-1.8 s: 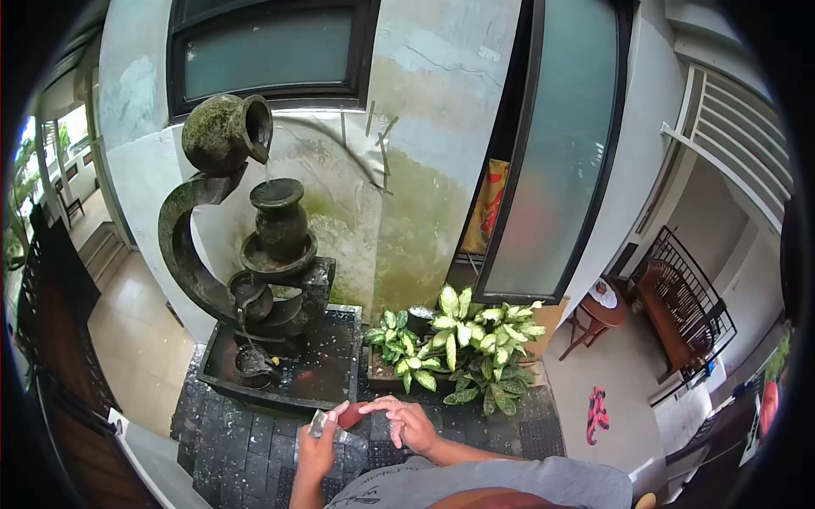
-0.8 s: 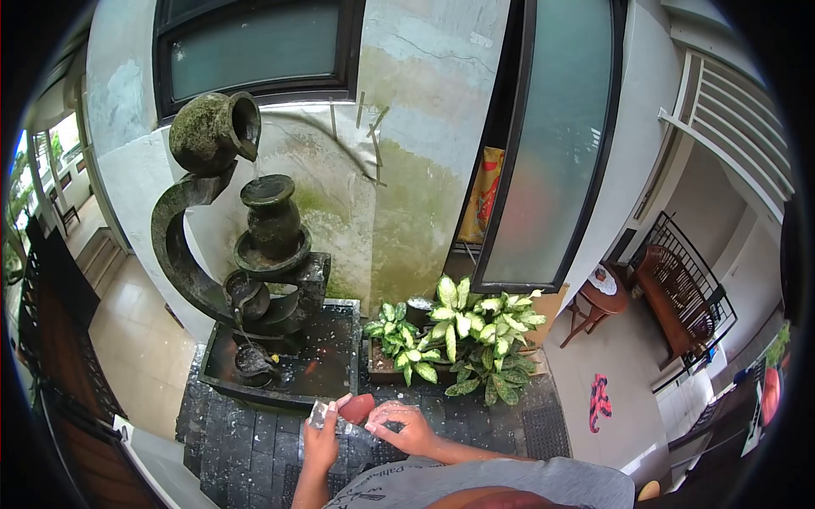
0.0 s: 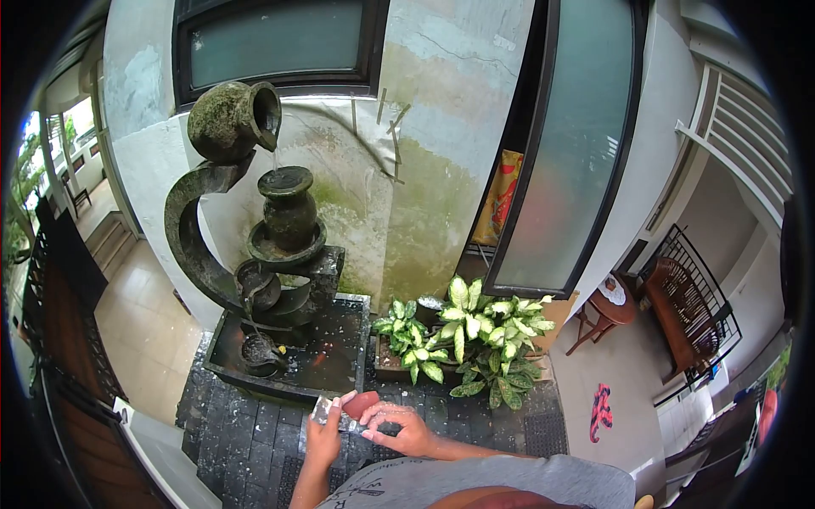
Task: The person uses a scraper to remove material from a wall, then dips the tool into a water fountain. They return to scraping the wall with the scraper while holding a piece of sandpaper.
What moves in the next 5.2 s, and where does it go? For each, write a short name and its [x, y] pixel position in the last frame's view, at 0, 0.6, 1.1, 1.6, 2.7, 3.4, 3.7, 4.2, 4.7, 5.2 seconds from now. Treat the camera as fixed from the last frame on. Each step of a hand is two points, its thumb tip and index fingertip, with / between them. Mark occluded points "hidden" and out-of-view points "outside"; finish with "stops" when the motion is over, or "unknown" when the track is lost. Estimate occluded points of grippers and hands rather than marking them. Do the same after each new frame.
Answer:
metal paint scraper: [339, 420] [345, 417] [346, 413] [342, 405] [354, 424] [373, 417] [381, 414] [453, 368] [515, 354] [521, 337]
red-brown sandpaper piece: [359, 405] [365, 397] [357, 393] [361, 394] [364, 403] [383, 396] [391, 392] [477, 340] [511, 316] [500, 298]
right hand: [368, 437]/[372, 432] [362, 437]/[352, 412] [363, 433]/[349, 409] [364, 434]/[346, 412] [483, 391]/[410, 365] [471, 373]/[474, 412] [433, 397]/[447, 420] [460, 408]/[448, 390] [490, 378]/[478, 367] [501, 331]/[487, 322]

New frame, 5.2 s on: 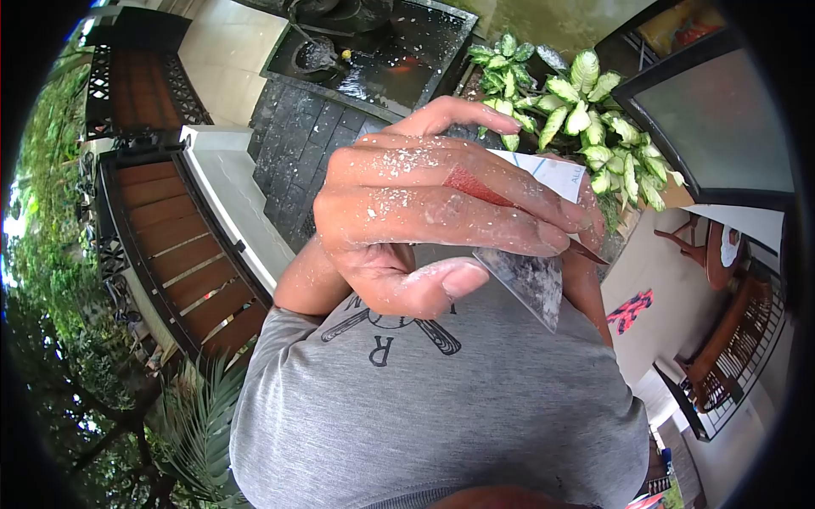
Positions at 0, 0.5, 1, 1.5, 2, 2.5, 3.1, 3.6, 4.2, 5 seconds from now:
metal paint scraper: [528, 280] [541, 274] [553, 265] [558, 253] [516, 144] [524, 145] [549, 145] [514, 131] [514, 161] [519, 178]
red-brown sandpaper piece: [522, 181] [505, 156] [524, 149] [509, 144] [492, 63] [503, 84] [520, 94] [488, 111] [495, 102] [500, 103]
left hand: [490, 267]/[533, 235] [487, 256]/[499, 233] [505, 249]/[512, 229] [499, 236]/[503, 210] [460, 85]/[473, 32] [479, 115]/[449, 39] [502, 107]/[485, 43] [478, 107]/[446, 50] [478, 104]/[460, 53] [482, 105]/[456, 48]
right hand: [542, 204]/[536, 163] [539, 198]/[538, 164] [531, 201]/[532, 161] [534, 202]/[529, 159] [520, 178]/[524, 135] [514, 172]/[508, 119] [533, 171]/[545, 120] [515, 195]/[513, 128] [521, 212]/[521, 178] [527, 228]/[543, 234]

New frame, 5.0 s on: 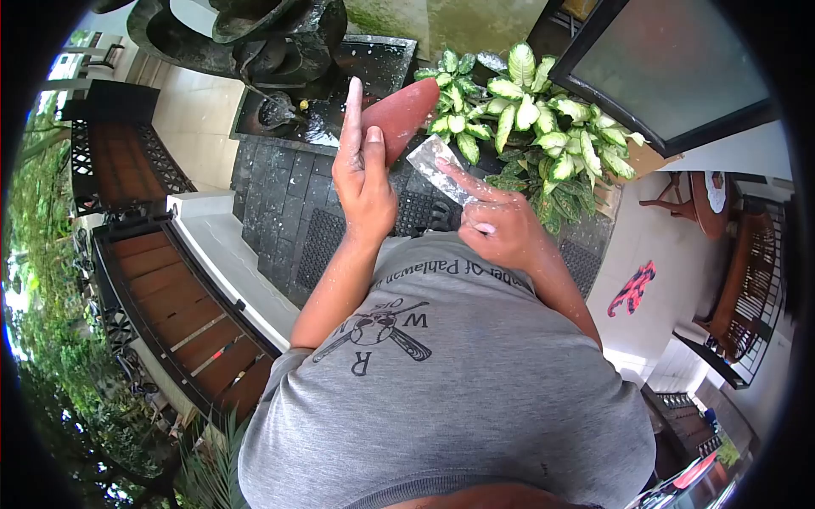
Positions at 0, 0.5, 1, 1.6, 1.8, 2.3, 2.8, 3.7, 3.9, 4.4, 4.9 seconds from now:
metal paint scraper: [448, 181] [443, 178] [437, 128] [349, 65] [352, 54] [389, 66] outside hidden hidden hidden hidden
red-brown sandpaper piece: [397, 118] [375, 98] [327, 65] [296, 4] [305, 8] [258, 26] [295, 12] outside outside outside outside
left hand: [380, 125]/[349, 83] [349, 118]/[317, 76] [305, 88]/[285, 56] [274, 10]/outside [282, 14]/outside [240, 34]/[244, 19] [275, 17]/[273, 8] outside outside outside outside
right hand: [468, 225]/[485, 227] [465, 229]/[479, 229] [464, 138]/[465, 124] [372, 69]/[369, 63] [367, 51]/[348, 40] [389, 54]/[391, 48] outside unknown

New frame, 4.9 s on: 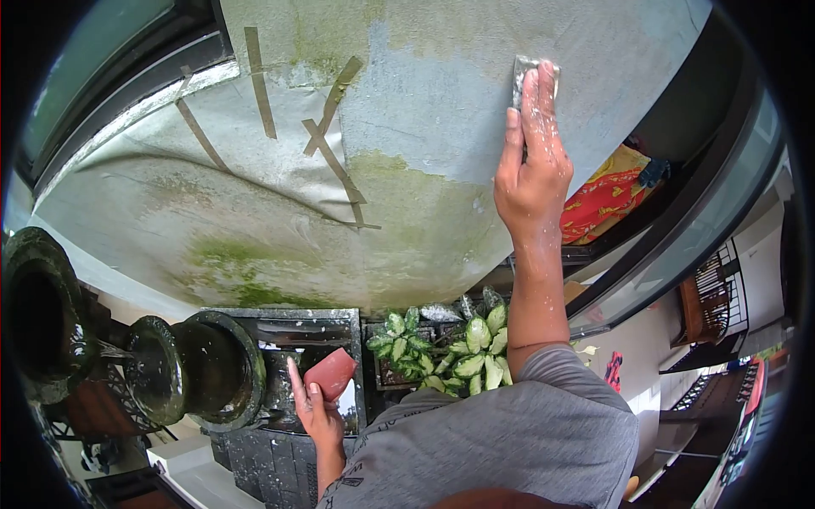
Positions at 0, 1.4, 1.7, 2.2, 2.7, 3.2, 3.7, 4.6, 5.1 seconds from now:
metal paint scraper: [523, 89] [561, 40] [562, 62] [540, 124] [545, 123] [550, 121] [547, 111] [547, 85] [553, 91]
red-brown sandpaper piece: [330, 374] [330, 380] [314, 399] [319, 397] [316, 394] [312, 399] [315, 393] [342, 402] hidden
left hand: [313, 383]/[291, 360] [312, 391]/[286, 366] [298, 412]/[270, 387] [302, 411]/[276, 387] [300, 406]/[276, 382] [295, 410]/[271, 388] [296, 407]/[272, 383] [327, 409]/[329, 392] [350, 469]/[348, 470]
right hand: [520, 116]/[531, 73] [553, 75]/[562, 29] [560, 98]/[563, 48] [525, 156]/[531, 111] [575, 61]/[582, 16] [536, 150]/[542, 106] [535, 144]/[539, 99] [534, 123]/[540, 70] [537, 120]/[542, 74]

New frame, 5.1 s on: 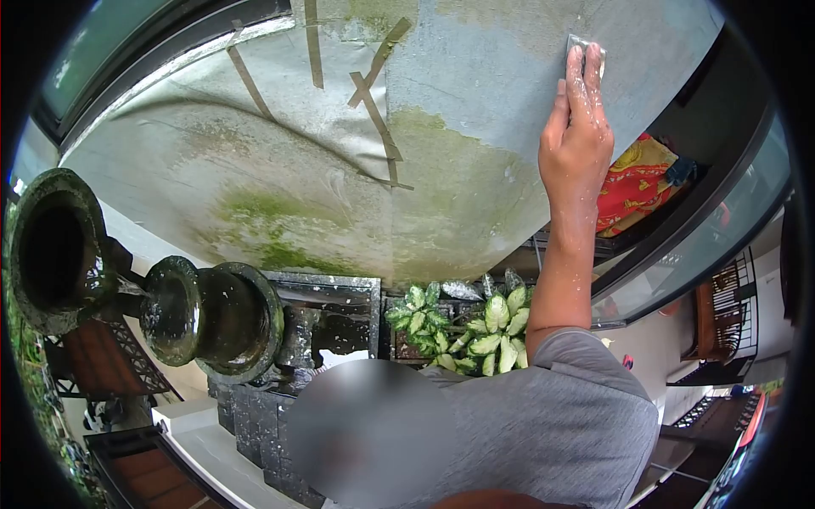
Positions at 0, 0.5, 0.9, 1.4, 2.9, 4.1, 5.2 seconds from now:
metal paint scraper: [582, 62] [589, 56] [583, 76] [586, 59] [595, 52] [608, 8] [583, 80]
left hand: [354, 437]/[352, 439] [354, 427]/[351, 430] [347, 423]/[343, 432] [349, 424]/[344, 434] [340, 437]/[340, 443] [350, 431]/[351, 435] [349, 433]/[348, 441]
right hand: [568, 87]/[572, 46] [576, 84]/[578, 42] [568, 102]/[569, 60] [574, 90]/[572, 46] [578, 80]/[582, 37] [594, 35]/outside [571, 109]/[572, 62]

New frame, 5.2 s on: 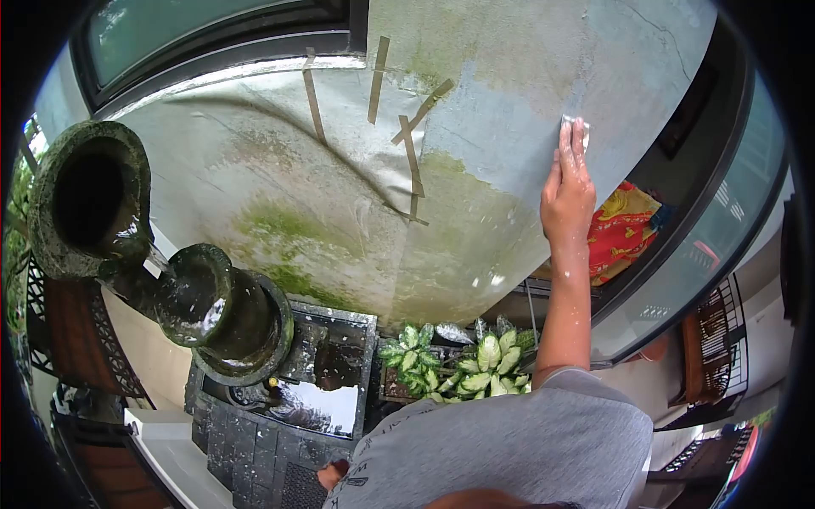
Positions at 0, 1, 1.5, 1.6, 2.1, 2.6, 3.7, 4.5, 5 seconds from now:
metal paint scraper: [574, 136] [567, 144] [579, 104] [564, 159] [588, 106] [591, 42] [578, 85] [569, 107] [589, 27]
left hand: [335, 459]/[332, 468] [327, 462]/[326, 466] [325, 463]/[322, 468] [318, 463]/[319, 468] [333, 471]/[333, 478] [327, 464]/[328, 468] [322, 465]/[322, 472] [314, 462]/[315, 469] [318, 460]/[320, 465]
right hand: [564, 159]/[567, 123] [559, 169]/[561, 130] [572, 134]/[569, 91] [555, 185]/[555, 145] [575, 127]/[573, 88] [583, 72]/[583, 32] [566, 110]/[564, 72] [561, 132]/[558, 96] [578, 50]/[571, 16]

